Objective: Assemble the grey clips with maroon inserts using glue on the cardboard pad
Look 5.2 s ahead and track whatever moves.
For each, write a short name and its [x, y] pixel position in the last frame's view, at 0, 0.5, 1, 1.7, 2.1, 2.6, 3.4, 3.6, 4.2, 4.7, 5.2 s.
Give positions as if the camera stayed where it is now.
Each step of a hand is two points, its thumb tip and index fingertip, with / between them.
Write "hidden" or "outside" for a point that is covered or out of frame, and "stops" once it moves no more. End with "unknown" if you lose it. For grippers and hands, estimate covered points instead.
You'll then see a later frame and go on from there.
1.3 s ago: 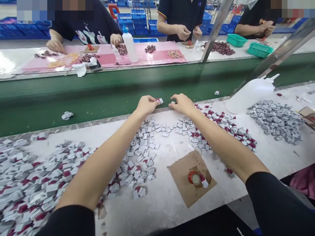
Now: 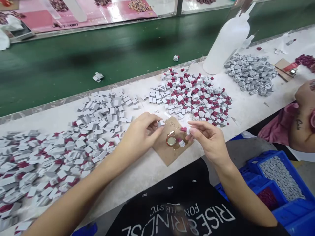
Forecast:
grey clip with maroon insert: [186, 130] [181, 147] [168, 158] [171, 152] [183, 138] [182, 140] [55, 76] [64, 73] [122, 64] [104, 72] [104, 72]
grey clip with maroon insert: [176, 58] [176, 58] [176, 58] [176, 58] [176, 58] [176, 58] [176, 58] [104, 73] [176, 87] [192, 135] [187, 139]
small grey clip: [162, 123] [164, 131] [166, 138] [159, 135] [170, 129] [173, 127] [56, 80] [63, 79] [85, 77] [100, 75] [100, 75]
left hand: [162, 127]/[162, 126] [170, 136]/[169, 135] [173, 143]/[173, 140] [165, 137]/[163, 132] [178, 132]/[175, 127] [182, 133]/[177, 127] [97, 87]/[86, 86] [97, 82]/[87, 78] [131, 76]/[124, 69] [126, 106]/[129, 100] [137, 110]/[138, 109]
right hand: [189, 127]/[187, 126] [185, 137]/[182, 139] [178, 149]/[176, 145] [181, 144]/[180, 146] [187, 130]/[191, 128] [181, 130]/[184, 128] [124, 81]/[122, 75] [111, 77]/[107, 73] [173, 85]/[174, 87] [193, 135]/[194, 135] [191, 136]/[187, 136]

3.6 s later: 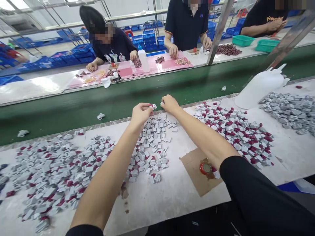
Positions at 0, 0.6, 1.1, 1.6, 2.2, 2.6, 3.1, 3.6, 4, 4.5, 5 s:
grey clip with maroon insert: [154, 106] [177, 99] [173, 107] stops
grey clip with maroon insert: [162, 103] [221, 117] [236, 162] [231, 166] [218, 168] [222, 168] [241, 154] [224, 147] [172, 100] [171, 98] [128, 110]
grey clip with maroon insert: [223, 88] [223, 88] [223, 88] [223, 88] [223, 88] [223, 88] [223, 88] [223, 88] [223, 88] [182, 92] [214, 127]
small grey clip: [154, 110] [164, 109] [171, 108] stops
small grey clip: hidden hidden hidden hidden [197, 150] [200, 151] [218, 149] [211, 144] [167, 101] [147, 106] [126, 111]
left hand: [155, 108]/[151, 106] [174, 104]/[171, 100] [169, 126]/[170, 121] [177, 130]/[177, 129] [202, 155]/[197, 151] [207, 157]/[204, 152] [226, 154]/[220, 148] [215, 149]/[214, 145] [171, 103]/[169, 103] [170, 101]/[167, 99] [213, 127]/[212, 130]
right hand: [162, 104]/[159, 102] [217, 117]/[214, 117] [237, 163]/[235, 162] [232, 163]/[226, 162] [219, 170]/[215, 167] [222, 170]/[220, 166] [234, 153]/[232, 149] [217, 148]/[216, 146] [184, 102]/[182, 98] [181, 98]/[177, 95] [212, 137]/[211, 133]

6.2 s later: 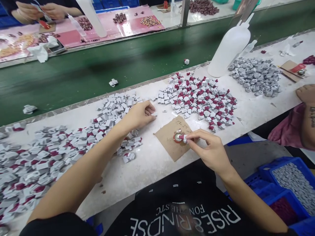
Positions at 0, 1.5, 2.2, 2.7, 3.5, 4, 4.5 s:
grey clip with maroon insert: [183, 138] [184, 111] [136, 72] [136, 69] [127, 78] stops
grey clip with maroon insert: [187, 62] [187, 62] [151, 69] [143, 70] [188, 131] [186, 138] [183, 139]
small grey clip: [152, 112] [180, 113] [131, 73] [105, 79] [38, 94] stops
small grey clip: hidden hidden hidden hidden [148, 98] [166, 118] [164, 119]
left hand: [154, 117]/[154, 114] [185, 121]/[184, 118] [140, 82]/[137, 79] [140, 78]/[138, 76] [150, 100]/[150, 101] [170, 115]/[173, 115] [166, 119]/[169, 119]
right hand: [187, 139]/[184, 139] [186, 120]/[185, 116] [154, 72]/[151, 70] [147, 74]/[143, 73] [192, 134]/[191, 133] [189, 141]/[185, 138] [187, 141]/[182, 139]

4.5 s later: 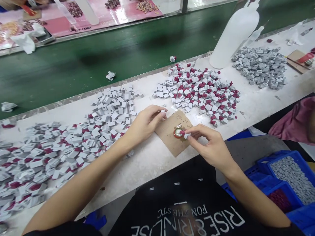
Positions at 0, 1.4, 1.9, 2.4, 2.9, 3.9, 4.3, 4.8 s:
grey clip with maroon insert: [185, 134] [184, 105] [145, 76] [121, 53] [138, 61] outside stops
grey clip with maroon insert: [173, 59] [173, 59] [173, 59] [184, 66] [196, 75] [191, 129] [184, 133] [184, 133]
small grey clip: [163, 113] [178, 109] [142, 77] hidden hidden outside stops
small grey clip: hidden hidden hidden hidden hidden [158, 101] [161, 125] [164, 122]
left hand: [166, 114]/[168, 113] [186, 118]/[185, 116] [153, 88]/[152, 86] [126, 61]/[121, 58] [145, 72]/[142, 63] [163, 105]/[156, 102] [171, 126]/[166, 123] [170, 127]/[169, 122]
right hand: [187, 137]/[183, 134] [186, 117]/[187, 115] [162, 87]/[161, 81] [136, 66]/[133, 67] [191, 85]/[195, 80] [191, 134]/[193, 129] [188, 133]/[187, 133] [188, 133]/[189, 135]

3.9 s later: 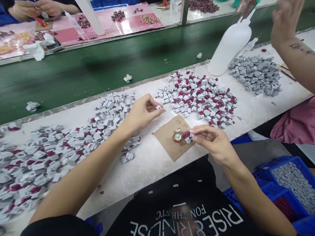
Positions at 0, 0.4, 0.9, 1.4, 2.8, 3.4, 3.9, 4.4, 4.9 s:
grey clip with maroon insert: [189, 134] [182, 138] [182, 138] [189, 129] [155, 85] [141, 68] [126, 66] stops
grey clip with maroon insert: [199, 56] [199, 56] [199, 56] [199, 56] [199, 56] [157, 62] [179, 91] [185, 128] [185, 136]
small grey clip: [158, 108] [161, 130] [164, 128] [171, 125] [147, 82] [134, 74] [125, 68] stops
left hand: [163, 110]/[156, 108] [170, 131]/[166, 127] [170, 131]/[169, 126] [176, 129]/[174, 124] [159, 91]/[157, 88] [143, 73]/[141, 71] [178, 88]/[178, 93] [147, 110]/[152, 101] [144, 104]/[145, 102]
right hand: [190, 139]/[192, 134] [187, 137]/[186, 138] [187, 138]/[188, 140] [191, 129]/[196, 128] [165, 81]/[164, 78] [156, 66]/[152, 63] [175, 96]/[180, 92] [190, 130]/[188, 131] [188, 138]/[186, 140]

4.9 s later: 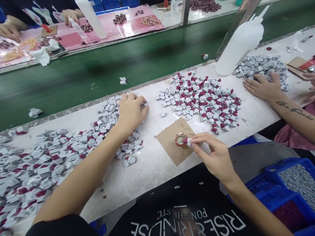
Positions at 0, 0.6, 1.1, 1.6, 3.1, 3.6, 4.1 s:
grey clip with maroon insert: [188, 141] [186, 140] [194, 118] [189, 120] [124, 72] stops
grey clip with maroon insert: [205, 56] [205, 56] [205, 56] [205, 56] [163, 93] [181, 127] [194, 140]
small grey clip: [146, 104] [167, 114] [183, 117] [183, 119] [121, 74] stops
left hand: [146, 107]/[147, 105] [173, 119]/[170, 115] [189, 122]/[187, 118] [189, 125]/[186, 121] [159, 81]/[163, 91] [185, 130]/[176, 126] [140, 125]/[144, 119]
right hand: [191, 142]/[189, 144] [190, 142]/[188, 143] [197, 118]/[199, 119] [192, 121]/[192, 121] [168, 90]/[164, 94] [181, 129]/[181, 127] [195, 142]/[195, 139]

